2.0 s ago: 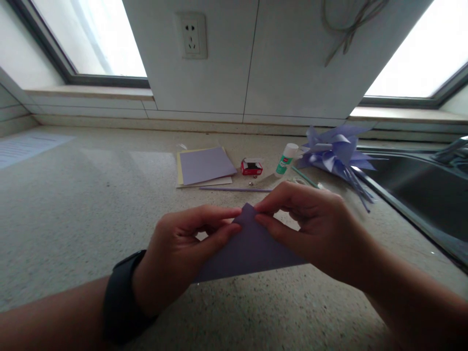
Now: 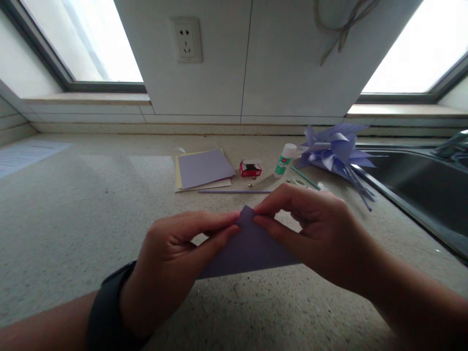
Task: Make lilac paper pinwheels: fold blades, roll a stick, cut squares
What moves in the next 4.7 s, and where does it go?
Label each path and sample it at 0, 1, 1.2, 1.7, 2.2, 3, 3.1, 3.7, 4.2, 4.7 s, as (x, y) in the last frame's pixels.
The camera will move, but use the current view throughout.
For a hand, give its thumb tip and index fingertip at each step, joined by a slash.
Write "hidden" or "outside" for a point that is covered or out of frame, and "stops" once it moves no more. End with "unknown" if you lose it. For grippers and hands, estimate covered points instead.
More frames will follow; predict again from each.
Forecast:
folded lilac paper triangle: (247, 248) (245, 256) (244, 262) (229, 215) (235, 214) (233, 205) (233, 206) (231, 209) (236, 244) (246, 258)
left hand: (233, 231)/(243, 217) (242, 233)/(239, 216) (243, 228)/(245, 231) (215, 191)/(216, 198) (214, 192)/(214, 200) (209, 189)/(209, 197) (209, 189)/(209, 198) (211, 188)/(209, 196) (231, 221)/(235, 225) (241, 229)/(243, 236)
right hand: (258, 221)/(256, 220) (258, 228)/(256, 230) (256, 233)/(256, 237) (269, 182)/(264, 177) (263, 186)/(258, 188) (291, 167)/(288, 179) (293, 166)/(291, 179) (285, 170)/(276, 184) (251, 222)/(244, 201) (245, 223)/(246, 228)

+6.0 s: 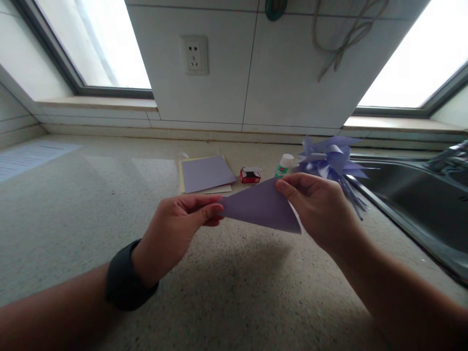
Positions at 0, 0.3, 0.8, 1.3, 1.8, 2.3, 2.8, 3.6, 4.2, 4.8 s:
folded lilac paper triangle: (265, 206) (266, 206) (270, 223) (265, 235) (263, 236) (262, 240) (263, 245) stops
left hand: (225, 207)/(224, 198) (225, 203)/(224, 192) (209, 216)/(223, 196) (262, 323)/(248, 252) (268, 333)/(248, 256) (269, 344)/(265, 269) outside/(259, 265) (256, 319)/(261, 273) (223, 311)/(230, 266) (229, 300)/(226, 263)
right hand: (274, 182)/(273, 188) (277, 180)/(277, 185) (271, 193)/(268, 201) (262, 207)/(262, 215) (262, 207)/(261, 216) (260, 212)/(262, 222) (260, 215)/(261, 223) stops

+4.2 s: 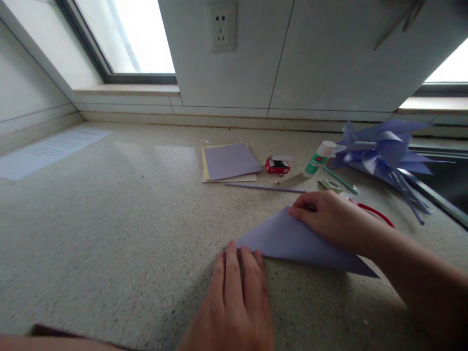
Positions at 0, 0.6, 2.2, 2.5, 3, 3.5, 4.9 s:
folded lilac paper triangle: (292, 242) (293, 242) (285, 234) (283, 237) (290, 252) (325, 347) hidden
left hand: (253, 301)/(260, 258) (261, 292)/(255, 255) outside/(262, 259) outside/(261, 258) outside/(277, 296) outside unknown
right hand: (290, 209)/(293, 218) (288, 209)/(291, 217) (298, 329)/(293, 262) (338, 321)/(341, 253) outside/(326, 285) outside unknown

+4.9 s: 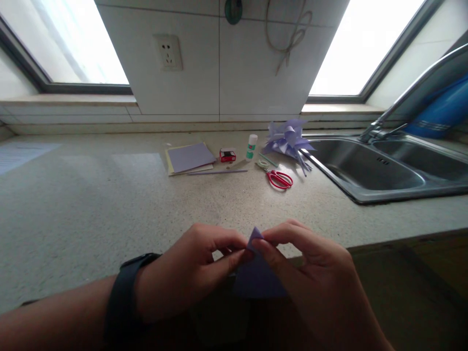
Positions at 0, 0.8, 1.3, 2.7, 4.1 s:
folded lilac paper triangle: (257, 273) (256, 282) (238, 238) (232, 235) (237, 236)
left hand: (253, 258)/(264, 261) (251, 249)/(248, 268) (223, 220)/(223, 222) (221, 275)/(200, 222) (231, 269)/(213, 223)
right hand: (258, 243)/(256, 253) (247, 223)/(248, 233) (264, 208)/(264, 212) (268, 245)/(255, 215) (269, 240)/(258, 210)

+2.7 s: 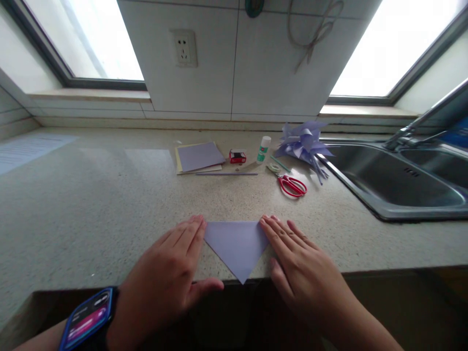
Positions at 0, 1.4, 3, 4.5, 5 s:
folded lilac paper triangle: (238, 244) (243, 244) (233, 233) (233, 234) (233, 238)
left hand: (225, 287)/(206, 226) (235, 281)/(219, 229) unknown
right hand: (277, 258)/(263, 223) (278, 253)/(267, 218) (253, 278)/(245, 233) (252, 281)/(244, 235) (252, 281)/(245, 241)

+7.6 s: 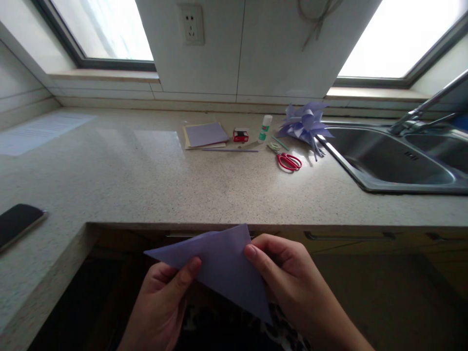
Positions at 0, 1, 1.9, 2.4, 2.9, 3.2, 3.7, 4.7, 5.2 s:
folded lilac paper triangle: (222, 264) (219, 265) (219, 264) (220, 264) (219, 259) (221, 259) (228, 261) (229, 259) (250, 214)
left hand: (202, 259)/(199, 259) (201, 263)/(193, 267) (202, 261)/(195, 270) (202, 262)/(193, 271) (184, 256)/(182, 261) (177, 246)/(173, 244) (173, 244)/(169, 244) (164, 233)/(164, 235) (228, 238)/(230, 209)
right hand: (244, 246)/(245, 268) (242, 243)/(243, 264) (243, 240)/(242, 260) (244, 239)/(247, 262) (246, 239)/(249, 262) (246, 239)/(252, 265) (250, 236)/(256, 260) (251, 233)/(256, 255) (259, 193)/(261, 207)

